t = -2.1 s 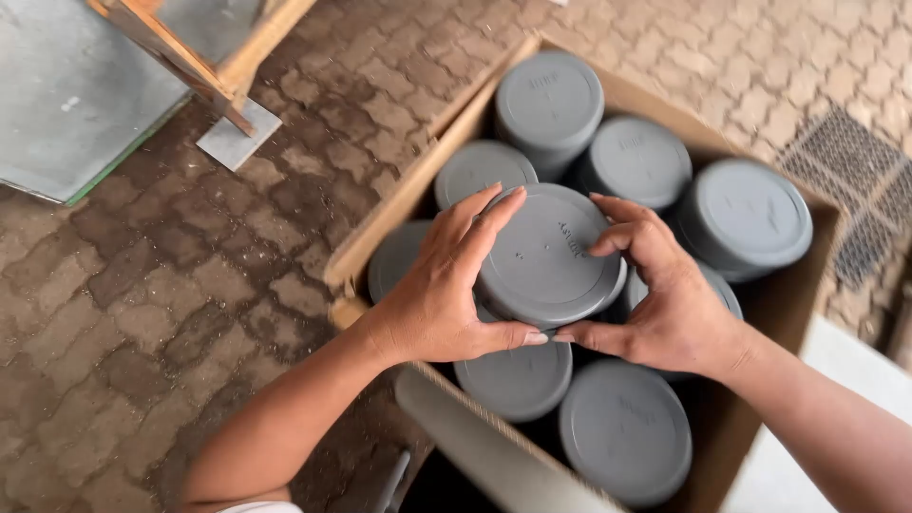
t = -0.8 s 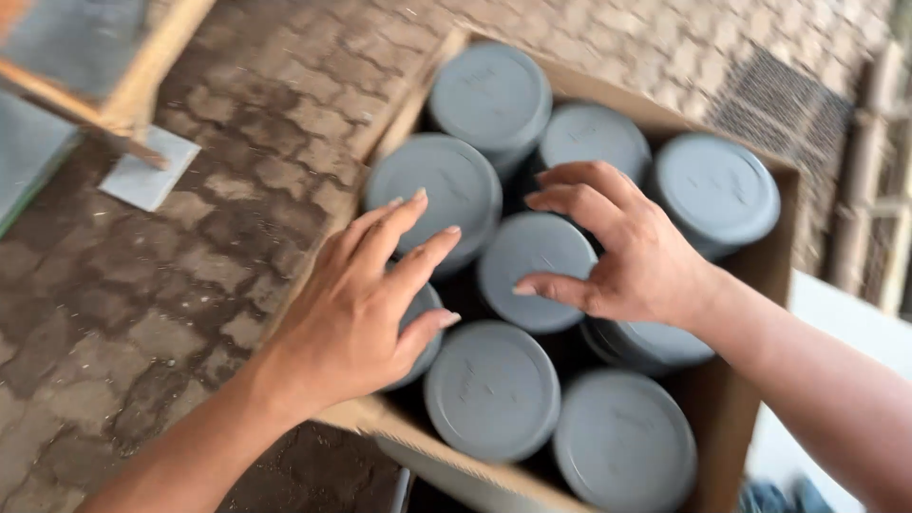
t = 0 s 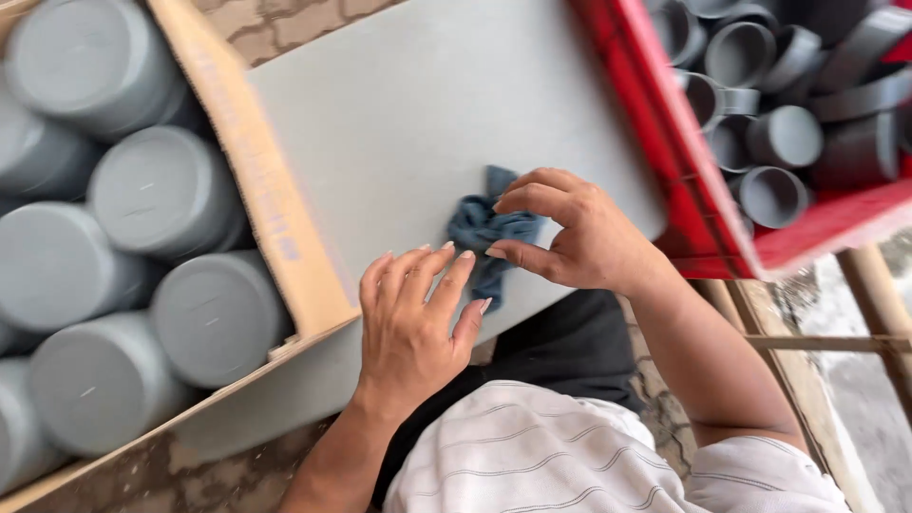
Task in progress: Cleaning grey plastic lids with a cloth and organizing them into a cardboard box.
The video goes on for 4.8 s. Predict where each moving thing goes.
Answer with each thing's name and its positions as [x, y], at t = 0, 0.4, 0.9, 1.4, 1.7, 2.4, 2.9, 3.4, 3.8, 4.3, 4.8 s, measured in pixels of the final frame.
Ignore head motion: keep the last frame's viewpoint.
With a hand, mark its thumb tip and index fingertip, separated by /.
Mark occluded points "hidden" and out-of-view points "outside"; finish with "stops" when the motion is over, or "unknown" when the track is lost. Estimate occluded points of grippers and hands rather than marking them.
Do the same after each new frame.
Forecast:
grey plastic lid with diamond logo: hidden hidden outside outside outside [696, 55] [718, 31] [709, 37] [706, 46] [699, 33] [544, 177]
left hand: [482, 300]/[470, 258] [632, 215]/[636, 181] [681, 173]/[688, 140] [749, 91]/[759, 57] [671, 13]/outside outside outside [756, 7]/outside [717, 41]/outside [730, 39]/outside [578, 240]/[537, 145]
right hand: [493, 248]/[496, 212] [696, 185]/[717, 147] [693, 174]/[698, 135] [770, 106]/[785, 47] [745, 54]/outside [735, 46]/outside [757, 15]/outside [722, 46]/outside [727, 45]/outside [774, 52]/outside [615, 223]/[605, 156]

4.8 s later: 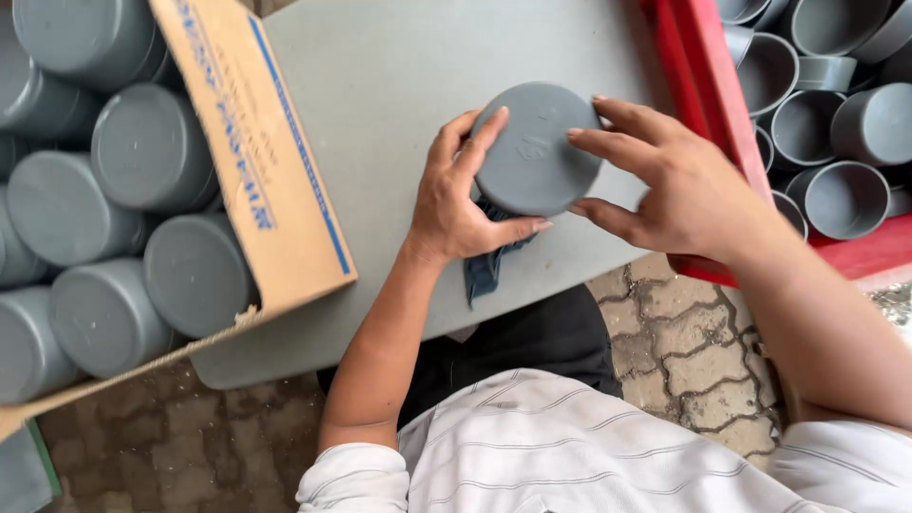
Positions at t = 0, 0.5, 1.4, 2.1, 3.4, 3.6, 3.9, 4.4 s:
grey plastic lid with diamond logo: [537, 148] [433, 169] [447, 178] [454, 170] [450, 176] [445, 172] [440, 166] [431, 166]
blue cloth: [494, 249] [495, 210] [462, 153] [464, 148] [449, 140] [458, 174] [447, 149] [450, 176]
left hand: [544, 225]/[501, 115] [448, 229]/[377, 172] [456, 247]/[415, 164] [453, 239]/[421, 200] [453, 226]/[419, 186] [443, 208]/[417, 179] [450, 227]/[418, 172] [439, 205]/[402, 165]
right hand: [580, 212]/[574, 134] [488, 227]/[504, 195] [450, 199]/[433, 171] [445, 171]/[466, 165] [439, 151]/[461, 142] [443, 197]/[467, 194] [440, 152]/[461, 145] [436, 187]/[460, 180]

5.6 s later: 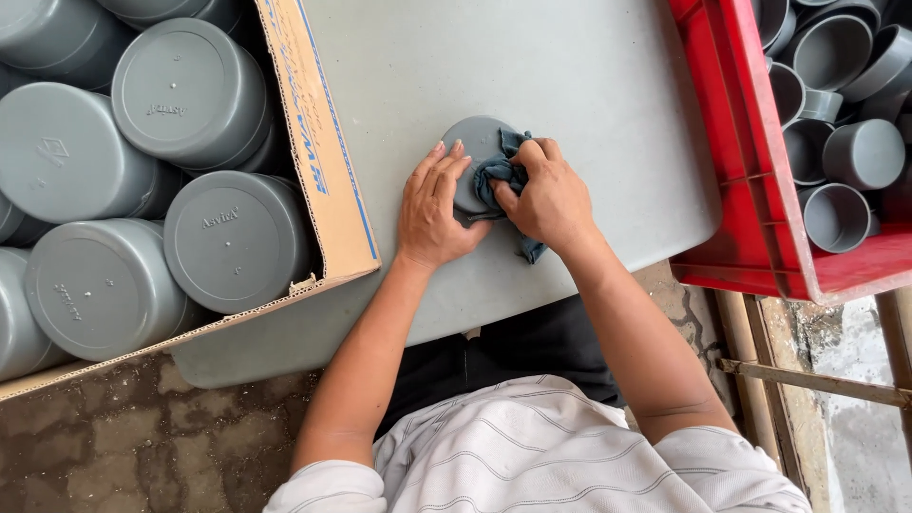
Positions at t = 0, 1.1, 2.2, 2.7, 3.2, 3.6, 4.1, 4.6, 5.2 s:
grey plastic lid with diamond logo: [479, 165] [486, 174] [486, 179] [486, 179] [481, 196] [488, 202] [483, 199] [480, 196] [480, 192]
blue cloth: [503, 174] [509, 143] [509, 142] [507, 158] [507, 190] [505, 150] [512, 173] stops
left hand: [488, 213]/[469, 163] [494, 222]/[475, 178] [498, 230]/[477, 176] [502, 234]/[476, 163] [494, 243]/[476, 174] [504, 251]/[474, 193] [501, 256]/[477, 182] [495, 250]/[473, 186] [490, 245]/[470, 172]
right hand: [503, 181]/[516, 168] [503, 154]/[529, 146] [508, 146]/[531, 127] [506, 164]/[525, 141] [500, 204]/[525, 185] [500, 163]/[494, 125] [499, 186]/[507, 167] [491, 198]/[509, 166] [494, 193]/[510, 163]

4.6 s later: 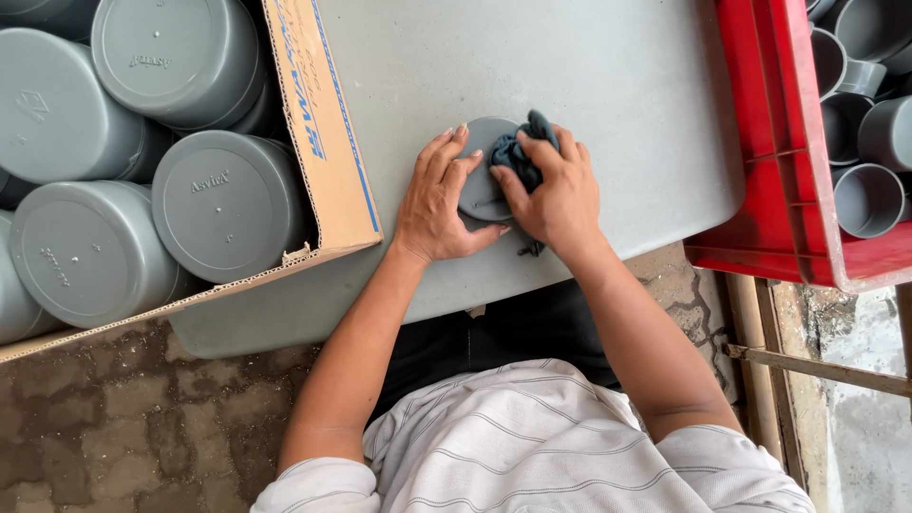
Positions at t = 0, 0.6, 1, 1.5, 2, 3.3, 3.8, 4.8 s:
blue cloth: [520, 154] [524, 151] [517, 167] [517, 171] [514, 154] [529, 157] [517, 166] [528, 133]
left hand: [502, 227]/[480, 158] [496, 222]/[477, 143] [500, 219]/[482, 142] [501, 222]/[479, 152] [502, 228]/[479, 163] [500, 222]/[487, 162] [492, 202]/[480, 143] [501, 218]/[482, 170]
right hand: [499, 172]/[519, 137] [502, 166]/[521, 134] [498, 188]/[512, 156] [501, 186]/[517, 153] [499, 174]/[512, 142] [508, 170]/[532, 142] [493, 188]/[512, 154] [513, 138]/[521, 114]

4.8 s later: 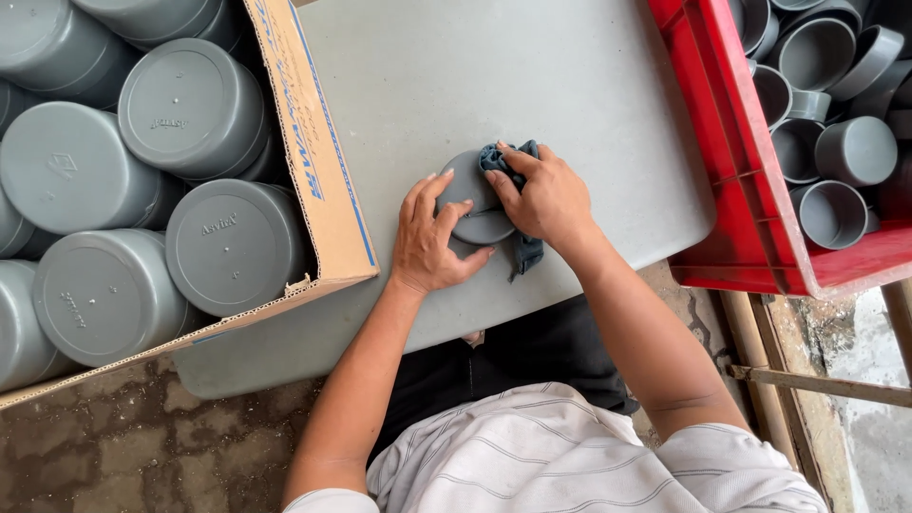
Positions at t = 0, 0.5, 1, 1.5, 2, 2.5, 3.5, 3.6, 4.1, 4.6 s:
blue cloth: [509, 168] [491, 167] [501, 168] [510, 178] [489, 214] [513, 189] [516, 178] [516, 175] [522, 211] [514, 223]
left hand: [490, 247]/[468, 204] [492, 245]/[463, 175] [493, 249]/[467, 190] [491, 249]/[471, 188] [472, 245]/[472, 177] [479, 247]/[469, 176] [493, 256]/[477, 204] [491, 253]/[478, 208] [494, 261]/[478, 203] [487, 256]/[482, 195]
right hand: [496, 174]/[502, 152] [478, 184]/[489, 157] [483, 190]/[495, 159] [496, 194]/[513, 168] [472, 241]/[478, 206] [492, 210]/[509, 176] [502, 180]/[510, 162] [503, 178]/[512, 173] [508, 220]/[516, 192] [497, 237]/[508, 204]

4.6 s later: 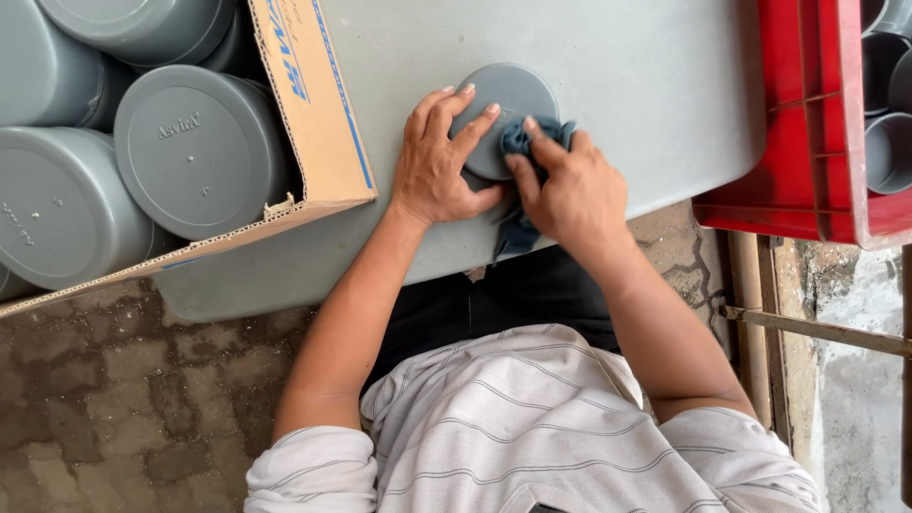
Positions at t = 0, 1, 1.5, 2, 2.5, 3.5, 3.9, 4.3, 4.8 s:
blue cloth: [533, 145] [540, 119] [527, 162] [526, 152] [525, 154] [536, 139] [545, 105] [529, 132] [526, 148]
right hand: [512, 162]/[527, 123] [518, 142]/[539, 98] [505, 186]/[524, 146] [504, 179]/[520, 136] [504, 181]/[520, 137] [513, 161]/[522, 123] [530, 110]/[534, 82] [508, 158]/[516, 121] [500, 173]/[520, 134]

